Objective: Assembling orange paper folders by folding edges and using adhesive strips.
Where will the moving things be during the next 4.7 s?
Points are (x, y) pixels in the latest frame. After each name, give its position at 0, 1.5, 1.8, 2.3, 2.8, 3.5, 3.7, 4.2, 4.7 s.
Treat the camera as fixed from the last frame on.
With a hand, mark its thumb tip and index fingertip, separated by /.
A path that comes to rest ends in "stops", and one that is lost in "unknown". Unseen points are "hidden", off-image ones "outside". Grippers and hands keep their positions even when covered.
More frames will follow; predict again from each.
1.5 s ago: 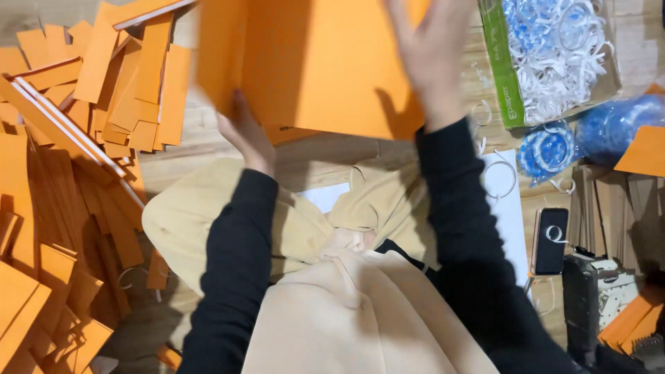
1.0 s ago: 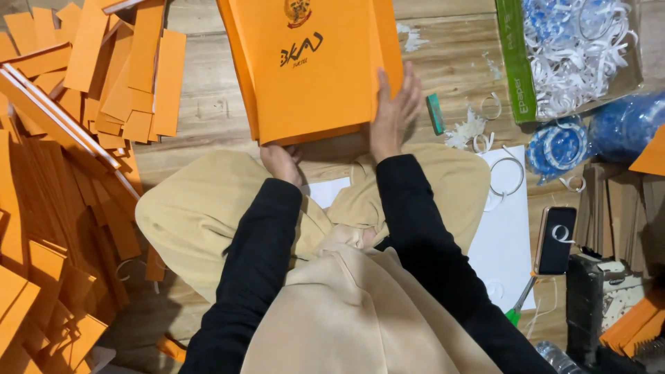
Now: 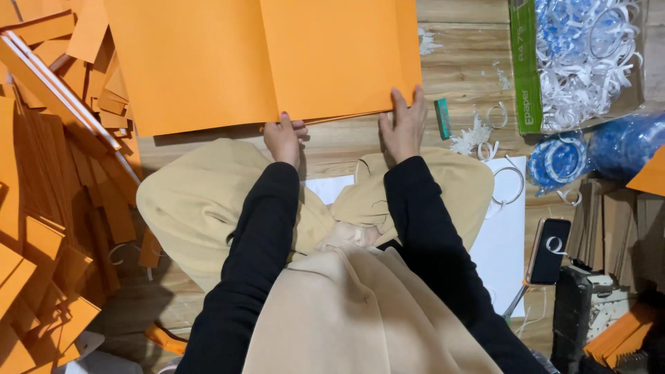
orange adhesive paper strip: hidden (20, 42) (246, 45) (350, 123) (352, 118) (349, 130) (349, 135) (350, 132) (352, 130)
left hand: (282, 114)/(287, 118) (49, 74)/(47, 73) (218, 97)/(215, 88) (330, 145)/(334, 140) (319, 124)/(321, 122) (322, 139)/(322, 136) (321, 141)/(321, 138) (323, 137)/(323, 134) (325, 137)/(325, 133)
right hand: (381, 114)/(391, 90) (400, 102)/(406, 88) (413, 99)/(418, 85) (361, 118)/(367, 103) (343, 131)/(343, 130) (329, 145)/(330, 144) (326, 148)/(328, 146) (331, 145)/(330, 143) (331, 142)/(332, 142)

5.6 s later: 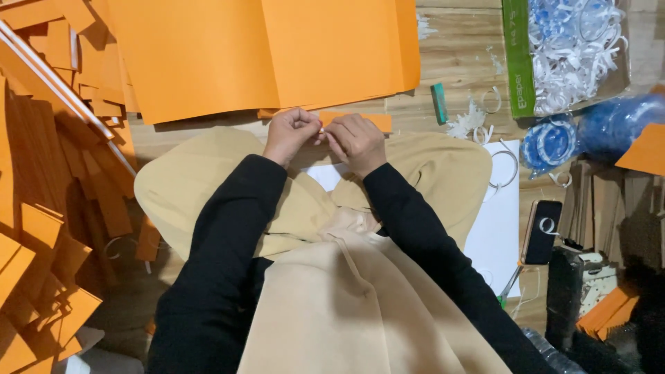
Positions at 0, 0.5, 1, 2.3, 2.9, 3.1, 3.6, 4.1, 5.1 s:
orange adhesive paper strip: (353, 121) (353, 106) (359, 82) (335, 92) (335, 92) (335, 93) stops
white tape backing strip: (322, 131) (362, 109) hidden hidden hidden hidden hidden hidden hidden
left hand: (320, 125)/(319, 123) (312, 116)/(311, 113) (305, 107)/(303, 104) (328, 157)/(316, 113) (323, 148)/(316, 108) (324, 148)/(316, 107) (324, 151)/(306, 110) (326, 153)/(304, 110) (319, 145)/(305, 103)
right hand: (326, 132)/(328, 130) (378, 104)/(380, 105) (547, 131)/(580, 124) (342, 96)/(348, 93) (340, 95)/(348, 95) (340, 95)/(347, 95) (339, 94)/(345, 93) (333, 95)/(342, 97) (334, 97)/(345, 95)

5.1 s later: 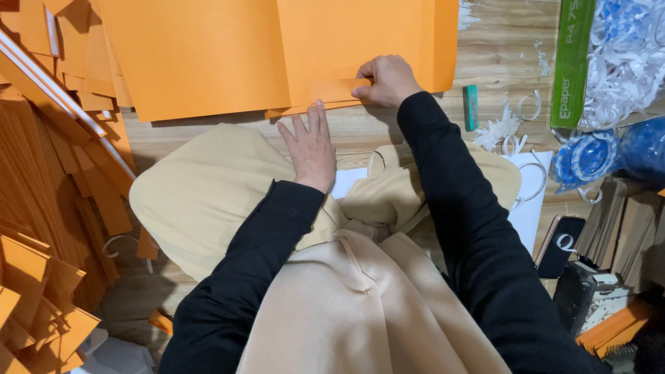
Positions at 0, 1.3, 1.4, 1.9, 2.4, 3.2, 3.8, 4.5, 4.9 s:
orange paper folder with printed logo: (284, 55) (284, 55) (284, 55) (284, 55) (284, 55) (281, 51) (284, 35) stops
left hand: (331, 146)/(318, 101) (366, 138)/(368, 95) (366, 137)/(368, 95) (364, 135)/(362, 97) (346, 143)/(337, 102) (359, 135)/(361, 88) (360, 135)/(362, 89) (364, 138)/(367, 90) (370, 137)/(378, 89)
right hand: (351, 93)/(364, 92) (393, 88)/(412, 82) (393, 87)/(411, 80) (372, 106)/(375, 88) (400, 109)/(425, 92) (426, 107)/(423, 75) (423, 79)/(446, 58) (425, 84)/(427, 63) (424, 86)/(426, 63)

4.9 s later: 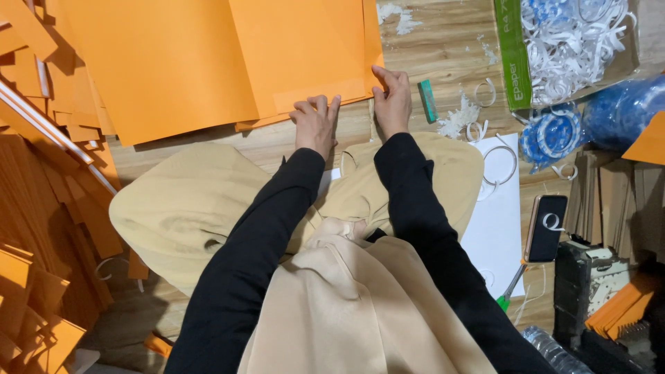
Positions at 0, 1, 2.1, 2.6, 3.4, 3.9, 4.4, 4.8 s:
orange paper folder with printed logo: (243, 60) (241, 54) (238, 62) (238, 62) (223, 33) (289, 43) (288, 42) (288, 38)
small green rectangular tool: (427, 101) (427, 101) (318, 106) (335, 102) (379, 105) (409, 107) stops
left hand: (337, 140)/(337, 95) (323, 140)/(305, 111) (273, 122)/(275, 119) (274, 117)/(277, 120) (168, 107)/(146, 111) (312, 114)/(317, 93) (290, 87)/(257, 54) (290, 106)/(268, 69)
right hand: (378, 88)/(375, 67) (344, 126)/(339, 99) (322, 122)/(320, 99) (338, 122)/(330, 101) (391, 93)/(394, 77) (376, 95)/(364, 92) (360, 76)/(371, 65) (361, 82)/(373, 79)

